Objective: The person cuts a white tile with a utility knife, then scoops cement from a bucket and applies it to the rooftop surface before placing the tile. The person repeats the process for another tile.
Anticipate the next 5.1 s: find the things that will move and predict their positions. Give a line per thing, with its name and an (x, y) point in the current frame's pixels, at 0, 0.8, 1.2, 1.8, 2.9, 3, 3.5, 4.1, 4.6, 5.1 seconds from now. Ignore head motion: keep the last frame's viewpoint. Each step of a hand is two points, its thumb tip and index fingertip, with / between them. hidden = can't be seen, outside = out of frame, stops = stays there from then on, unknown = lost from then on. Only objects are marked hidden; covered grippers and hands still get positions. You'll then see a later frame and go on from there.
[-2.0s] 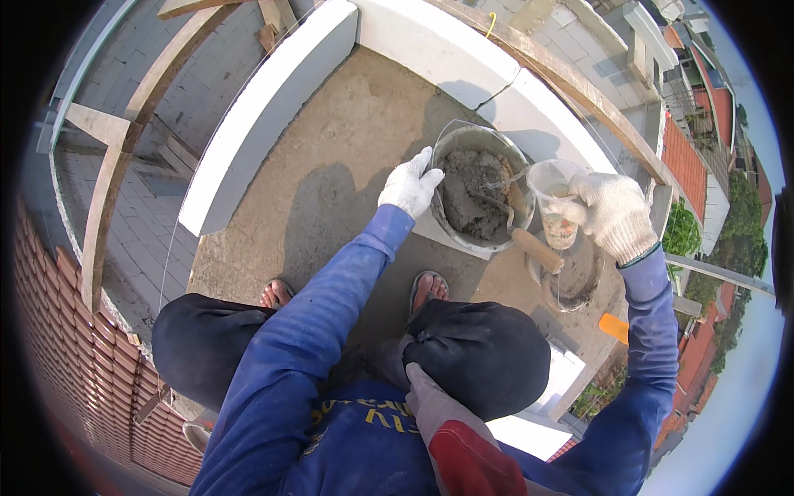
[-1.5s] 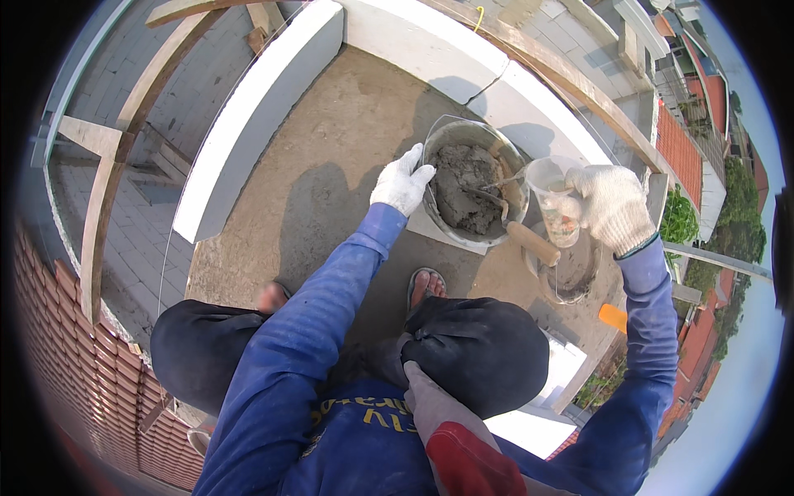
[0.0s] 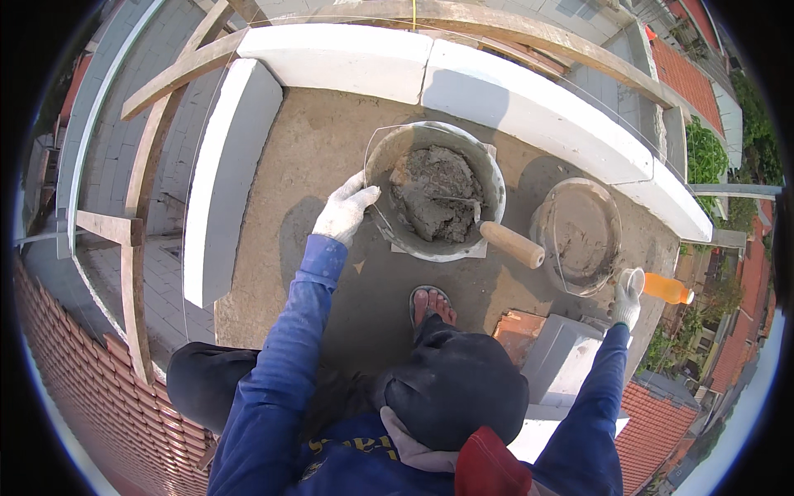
trowel with wooden handle: (478, 217) (469, 184) (475, 200) (488, 264) (526, 210) (537, 222) (456, 282) (474, 252) (491, 239) (487, 225)
gray mortar bucket with wire handle: (435, 191) (429, 192) (451, 210) (457, 222) (464, 226) (466, 229) (447, 220) (452, 210) (458, 218) (453, 210)
left hand: (374, 189)/(375, 171) (389, 139)/(404, 141) (420, 153)/(434, 153) (439, 176)/(448, 166) (451, 182)/(459, 170) (457, 185)/(467, 175) (413, 171)/(425, 167) (420, 161)/(429, 158) (440, 172)/(448, 163) (420, 165)/(429, 161)
right hand: (619, 281)/(622, 285) (526, 235)/(538, 218) (500, 234)/(508, 225) (491, 277)/(507, 273) (543, 264)/(556, 259) (554, 258)/(565, 251) (454, 288)/(456, 301) (522, 274)/(503, 294) (489, 250)/(506, 251) (510, 270)/(520, 263)

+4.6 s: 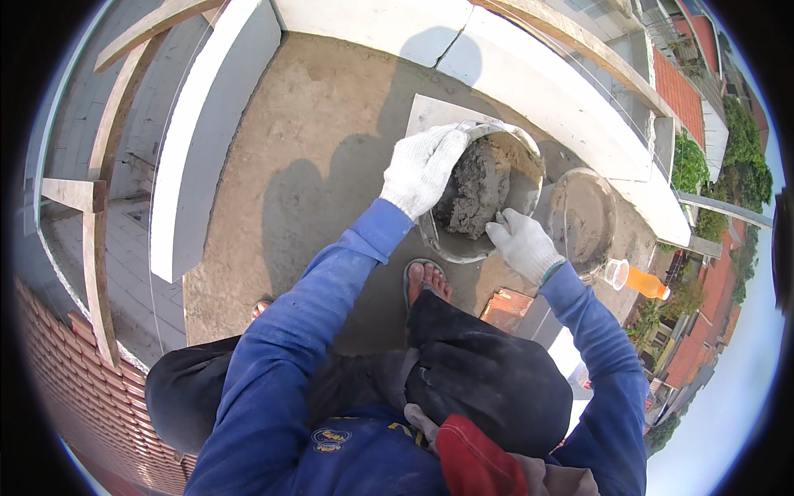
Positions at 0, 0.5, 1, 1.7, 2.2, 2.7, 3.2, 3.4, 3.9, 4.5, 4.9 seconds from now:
trowel with wooden handle: (494, 216) (499, 202) (483, 219) (524, 185) (487, 250) (450, 237) (502, 221) (517, 234) (488, 244) (522, 217) (522, 217)
gray mortar bucket with wire handle: (480, 192) (473, 182) (474, 193) (490, 191) (468, 188) (466, 180) (464, 176) (471, 179) (478, 187) (465, 180) (454, 176)
left hand: (460, 141)/(464, 132) (438, 130)/(443, 127) (446, 139)/(450, 133) (464, 137)/(467, 131) (434, 129)/(446, 126) (417, 125)/(423, 126) (411, 119)/(420, 122) (429, 123)/(434, 123) (450, 130)/(455, 128) (410, 112)/(413, 111) (396, 114)/(398, 109)
right hand: (490, 227)/(504, 228) (515, 249)/(526, 243) (478, 237)/(489, 235) (530, 216)/(539, 211) (488, 268)/(497, 270) (457, 244)/(451, 253) (546, 243)/(523, 259) (544, 273)/(538, 280) (497, 262)/(510, 254) (645, 241)/(641, 236) (597, 274)/(601, 271)

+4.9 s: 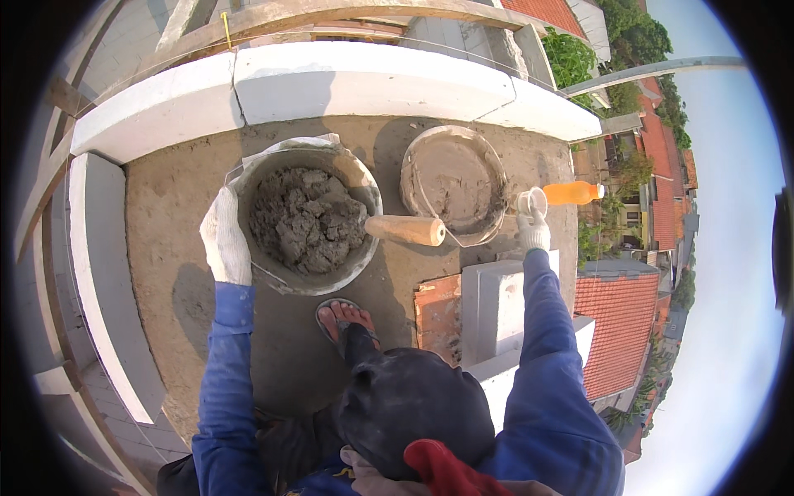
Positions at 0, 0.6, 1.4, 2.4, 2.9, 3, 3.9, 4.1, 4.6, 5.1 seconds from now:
clear plastic cup: (530, 205) (586, 178) (340, 170) (603, 156) (539, 183) (536, 185) (530, 194) stops
trowel with wooden handle: (367, 226) (367, 226) (367, 226) (367, 226) (367, 226) (367, 226) (362, 182) (356, 185) (349, 232) (341, 163)
left hand: (228, 193)/(234, 183) (244, 181)/(258, 175) (242, 181)/(262, 172) (238, 185)/(248, 176) (245, 192)/(249, 184) (247, 192)/(255, 185) (266, 178)/(275, 169) (267, 170)/(278, 163) (265, 181)/(277, 172) (263, 175)/(276, 167)
right hand: (524, 215)/(527, 210) (624, 203)/(628, 192) (359, 188)/(356, 154) (641, 167)/(635, 171) (536, 185)/(538, 189) (530, 191)/(536, 191) (432, 220)/(436, 206) (384, 198)/(390, 185) (357, 251)/(364, 237) (404, 187)/(403, 169)

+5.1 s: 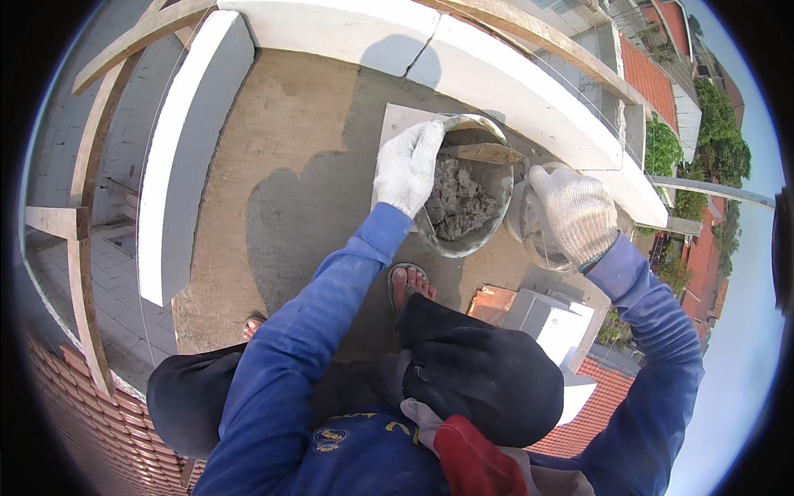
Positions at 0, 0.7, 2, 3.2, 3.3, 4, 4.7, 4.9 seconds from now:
trowel with wooden handle: (509, 157) (458, 255) (501, 209) (488, 178) (486, 181) (452, 233) (486, 218) (451, 235)
gray mortar bucket with wire handle: (460, 186) (449, 193) (438, 178) (469, 189) (467, 191) (458, 186) (463, 193) (460, 193)
left hand: (435, 129)/(438, 128) (409, 136)/(417, 135) (363, 123)/(372, 119) (442, 142)/(440, 137) (440, 140)/(439, 136) (412, 140)/(411, 137) (425, 149)/(427, 141) (418, 151)/(421, 144)
right hand: (540, 200)/(545, 187) (457, 275)/(464, 283) (508, 268)/(514, 249) (488, 212)/(499, 211) (482, 215)/(493, 214) (459, 254)/(469, 258) (495, 235)/(505, 239) (455, 253)/(465, 259)

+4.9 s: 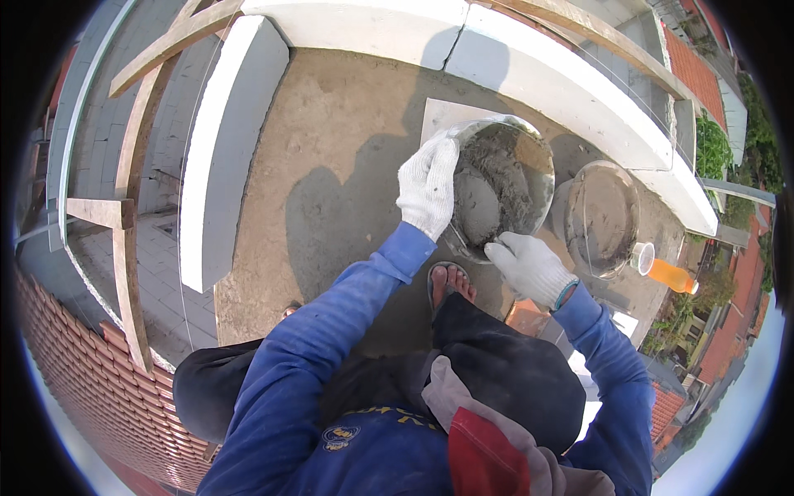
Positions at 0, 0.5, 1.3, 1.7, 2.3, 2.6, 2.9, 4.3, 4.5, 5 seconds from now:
trowel with wooden handle: (486, 233) (512, 182) (475, 161) (513, 187) (503, 155) (489, 150) (502, 162) (542, 163) (530, 162) (536, 158)
gray mortar bucket with wire handle: (495, 188) (469, 168) (473, 162) (468, 162) (468, 162) (474, 162) (474, 161) (463, 165) stops
left hand: (449, 144)/(453, 137) (403, 120)/(416, 128) (410, 115)/(419, 121) (411, 116)/(420, 120) (402, 117)/(411, 119) (409, 114)/(420, 116) (410, 117)/(417, 117) (458, 166)/(460, 163) (269, 129)/(277, 127) (236, 313)/(219, 308)
right hand: (490, 252)/(502, 258) (545, 230)/(558, 225) (516, 181)/(515, 178) (577, 217)/(570, 204) (568, 164)/(558, 149) (517, 157)/(524, 148) (556, 171)/(550, 158) (569, 189)/(573, 174) (556, 201)/(566, 194) (559, 188)/(570, 171)

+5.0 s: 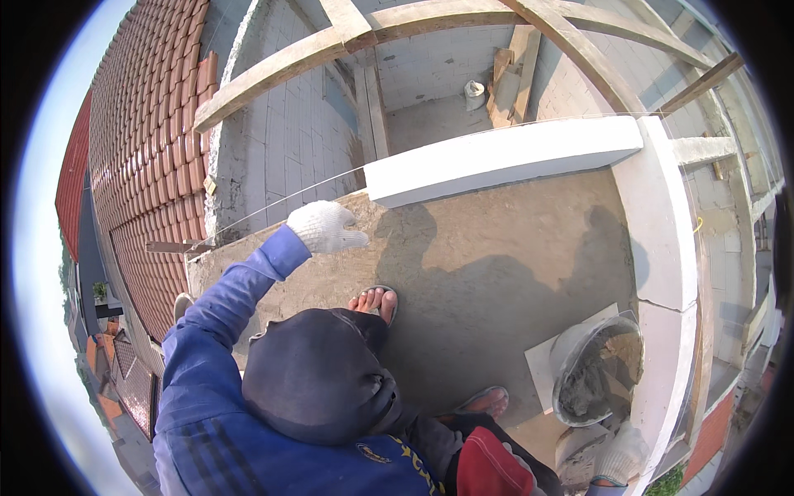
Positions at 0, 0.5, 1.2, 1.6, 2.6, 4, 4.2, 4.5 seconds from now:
trowel with wooden handle: (617, 403) (616, 396) (624, 339) (418, 266) (408, 301) (510, 201) (507, 192) (515, 192)
long white concrete block: (506, 159) (506, 159) (506, 159) (506, 159) (506, 159) (510, 183) stops
left hand: (367, 242)/(349, 211) (383, 227)/(369, 173) (346, 206)/(328, 194) (344, 208)/(328, 198) (343, 206)/(327, 195) (408, 228)/(392, 187) (408, 223)/(393, 183) (410, 222)/(395, 181)
right hand: (606, 430)/(619, 427) (615, 416)/(631, 412) (608, 396)/(633, 379) (428, 301)/(449, 295) (425, 340)/(444, 335) (549, 205)/(543, 158) (555, 194)/(542, 151) (559, 188)/(545, 153)

